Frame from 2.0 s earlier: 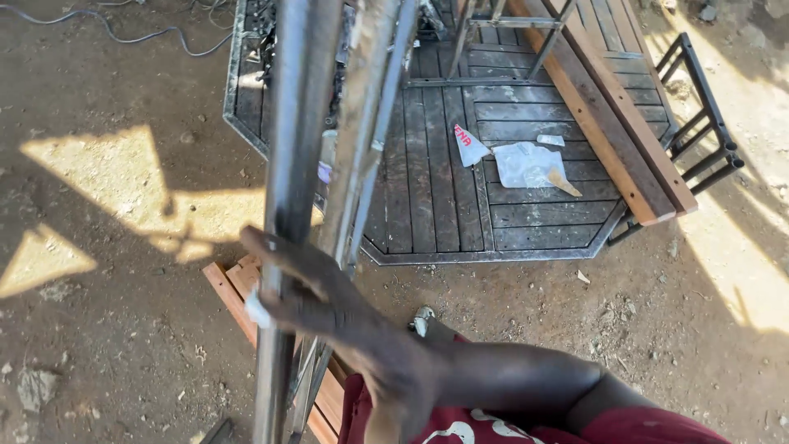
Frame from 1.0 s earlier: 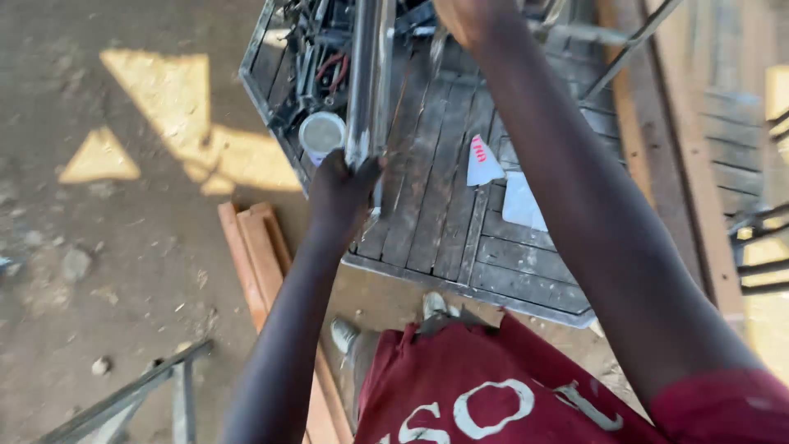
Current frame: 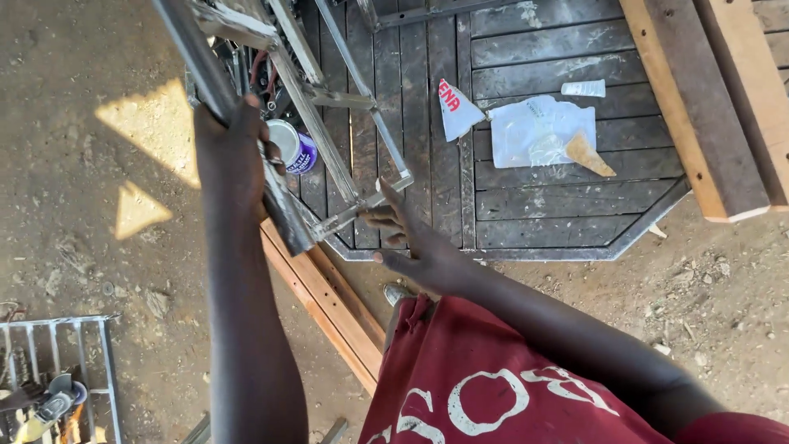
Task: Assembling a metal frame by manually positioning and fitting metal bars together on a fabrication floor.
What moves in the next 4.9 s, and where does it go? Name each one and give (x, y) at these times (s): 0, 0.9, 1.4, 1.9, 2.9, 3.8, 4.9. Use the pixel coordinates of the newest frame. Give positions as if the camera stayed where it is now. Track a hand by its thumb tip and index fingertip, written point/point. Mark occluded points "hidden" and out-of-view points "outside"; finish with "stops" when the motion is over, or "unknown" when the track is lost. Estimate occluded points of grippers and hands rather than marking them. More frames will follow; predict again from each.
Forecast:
welded metal frame with round top tube: (290, 80) (347, 74) (362, 62) (369, 58) (357, 70) (333, 73) (336, 81)
left hand: (247, 96)/(241, 107) (329, 66)/(316, 77) (349, 55)/(334, 63) (351, 58)/(330, 80) (313, 79)/(298, 70) (301, 79)/(290, 91) (301, 75)/(290, 94)
right hand: (378, 255)/(383, 180) (404, 286)/(392, 209) (429, 258)/(407, 193) (427, 260)/(424, 185) (532, 179)/(561, 143) (442, 220)/(446, 168) (381, 279)/(373, 210)

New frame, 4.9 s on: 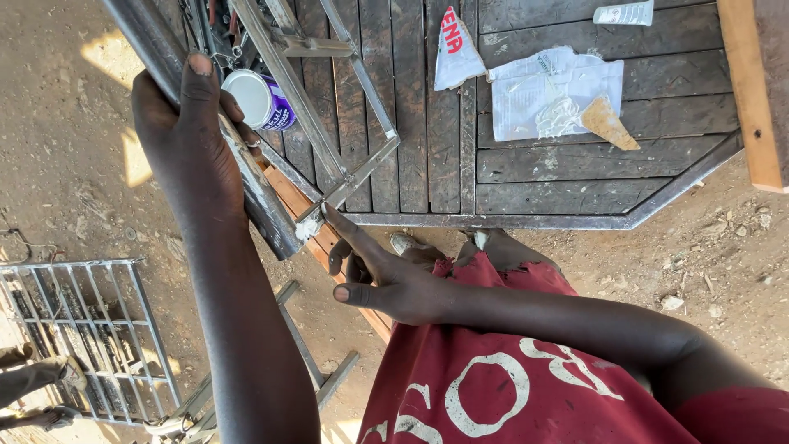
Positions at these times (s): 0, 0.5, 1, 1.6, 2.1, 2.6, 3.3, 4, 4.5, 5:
welded metal frame with round top tube: (256, 55) (261, 70) (264, 63) (266, 66) (269, 58) (275, 59) (271, 62) (269, 64) (270, 65) (262, 74)
right hand: (336, 295)/(330, 209) (321, 322)/(313, 223) (352, 288)/(331, 206) (357, 298)/(332, 220) (381, 280)/(346, 224) (365, 224)/(359, 175) (364, 227)/(361, 178) (355, 224)/(353, 173) (372, 212)/(364, 164) (378, 197)/(364, 158)

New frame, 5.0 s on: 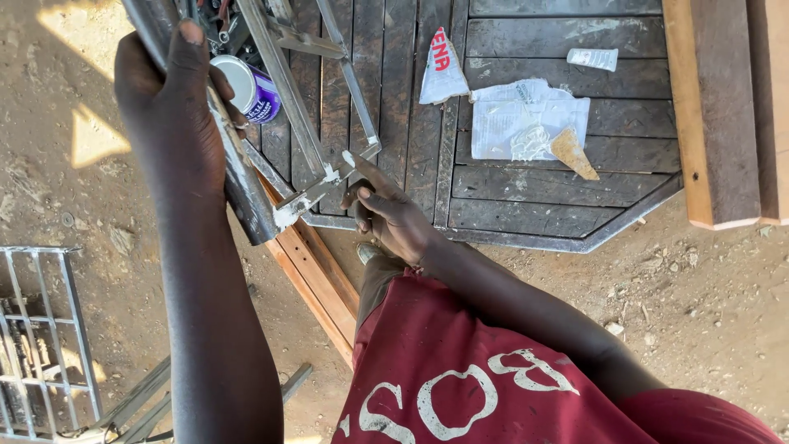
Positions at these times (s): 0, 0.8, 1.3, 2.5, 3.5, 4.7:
welded metal frame with round top tube: (265, 49) (229, 89) outside (292, 32) outside outside
left hand: (193, 24)/(191, 53) (187, 28)/(194, 30) (301, 19)/outside (291, 96)/(292, 23) (305, 125)/(321, 37) outside
right hand: (362, 194)/(350, 155) (385, 160)/(355, 145) (447, 145)/(442, 149) (456, 372)/(476, 367) (265, 201)/(332, 264) (326, 290)/(361, 352)

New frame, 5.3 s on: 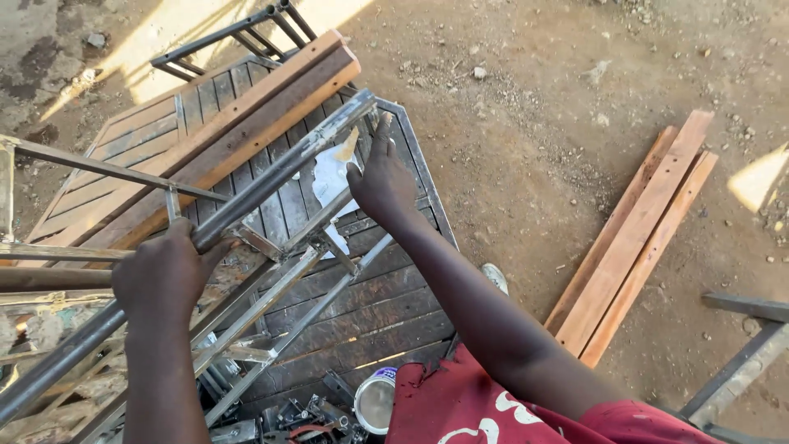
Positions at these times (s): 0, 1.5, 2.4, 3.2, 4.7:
welded metal frame with round top tube: (210, 302) (210, 307) (212, 306) (213, 303) (226, 300)
left hand: (236, 245)/(186, 258) (240, 237)/(186, 247) (241, 236)/(187, 249) (244, 234)/(189, 253) (234, 217)/(189, 242)
right hand: (348, 166)/(388, 114) (347, 144)/(384, 109) (332, 146)/(375, 105) (380, 140)/(408, 97) (499, 182)/(473, 142)

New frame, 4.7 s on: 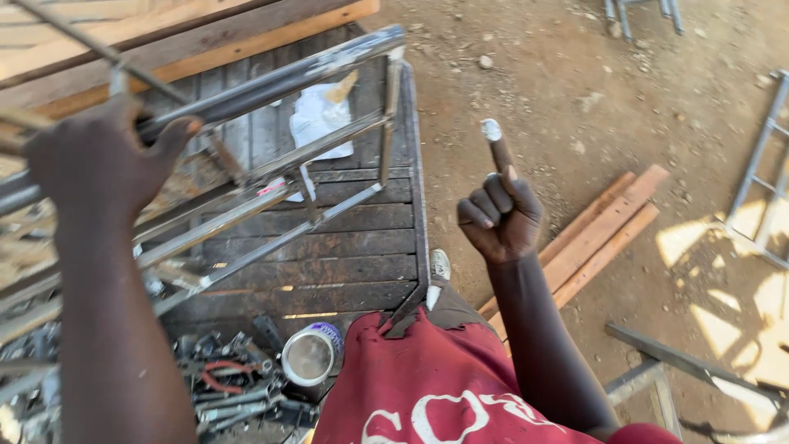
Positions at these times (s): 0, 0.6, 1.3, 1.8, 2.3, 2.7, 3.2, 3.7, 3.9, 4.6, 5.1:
welded metal frame with round top tube: (166, 216) (120, 238) (147, 268) (227, 251) (302, 235) (327, 212) (267, 198) (253, 191) (254, 191) (241, 157) (235, 162)
left hand: (201, 124)/(134, 136) (202, 139)/(141, 144) (185, 241)/(115, 257) unknown
right hand: (506, 177)/(490, 127) (473, 172)/(464, 151) (498, 181)/(495, 163) (496, 75)/(493, 60) (425, 38)/(413, 29) (430, 73)/(414, 65) (449, 99)/(438, 98) (444, 107)/(433, 103) (434, 119)/(422, 109) (356, 137)/(335, 105) (356, 138)/(338, 112)

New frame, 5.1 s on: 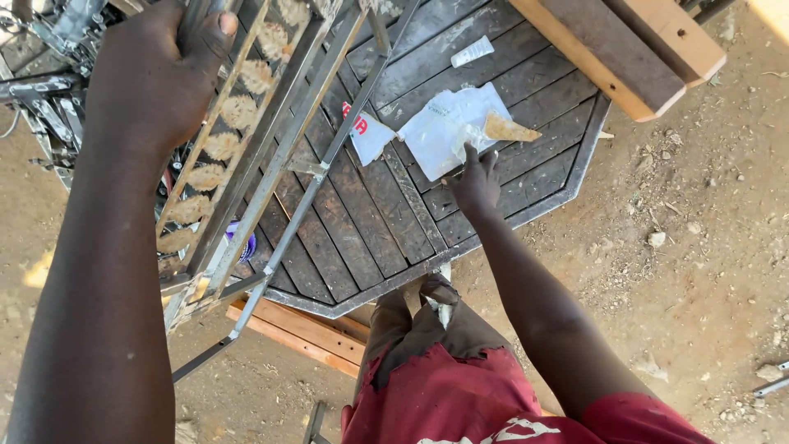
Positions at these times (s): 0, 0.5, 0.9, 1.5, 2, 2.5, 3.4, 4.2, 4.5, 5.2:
welded metal frame with round top tube: (256, 136) (267, 129) (280, 126) (280, 126) (270, 121) (278, 119) (285, 121) stops
left hand: (232, 28)/(206, 49) (245, 28)/(209, 69) (259, 33)/(235, 61) (256, 31)/(236, 63) (247, 29)/(230, 57) (259, 30)/(236, 60) (265, 37)/(245, 64) stops
right hand: (448, 180)/(469, 145) (443, 173)/(466, 136) (348, 97)/(396, 52) (310, 53)/(348, 14) (331, 54)/(355, 24) (303, 47)/(349, 10) (321, 50)/(361, 14) (332, 52)/(360, 19) (322, 50)/(356, 11) (334, 53)/(364, 20)

